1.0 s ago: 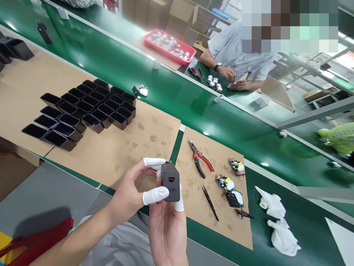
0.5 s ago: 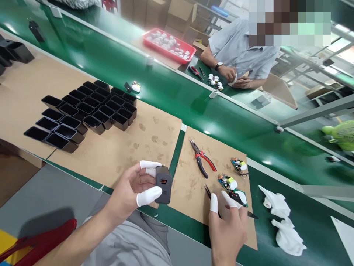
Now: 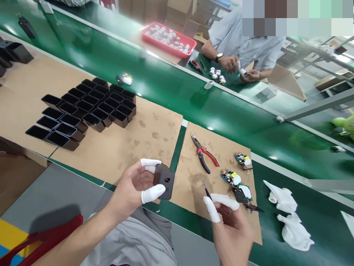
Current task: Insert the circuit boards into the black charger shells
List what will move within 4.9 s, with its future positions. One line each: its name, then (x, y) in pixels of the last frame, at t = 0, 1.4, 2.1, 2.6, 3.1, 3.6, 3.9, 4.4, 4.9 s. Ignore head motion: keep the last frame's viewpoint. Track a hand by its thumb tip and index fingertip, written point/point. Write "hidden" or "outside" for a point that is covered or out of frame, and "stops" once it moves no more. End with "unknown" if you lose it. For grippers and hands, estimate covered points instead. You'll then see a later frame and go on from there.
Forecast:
black charger shell with circuit board: (164, 182) (153, 176) (149, 182) (155, 187) (159, 191) (157, 185) (155, 185) (155, 186) (162, 193)
black tweezers: (212, 202) (178, 199) (173, 209) (205, 208) (197, 217) (185, 206) (177, 207) (177, 212) (209, 195)
left hand: (165, 187)/(160, 166) (155, 181)/(151, 164) (149, 189)/(147, 170) (157, 191)/(151, 171) (163, 198)/(156, 174) (158, 194)/(153, 171) (156, 190)/(153, 173) (156, 192)/(154, 174) (162, 198)/(157, 175)
right hand: (207, 197)/(210, 198) (166, 187)/(163, 201) (161, 194)/(163, 213) (194, 199)/(185, 189) (180, 205)/(174, 206) (174, 199)/(169, 202) (167, 200)/(165, 213) (167, 204)/(166, 217) (201, 187)/(199, 180)

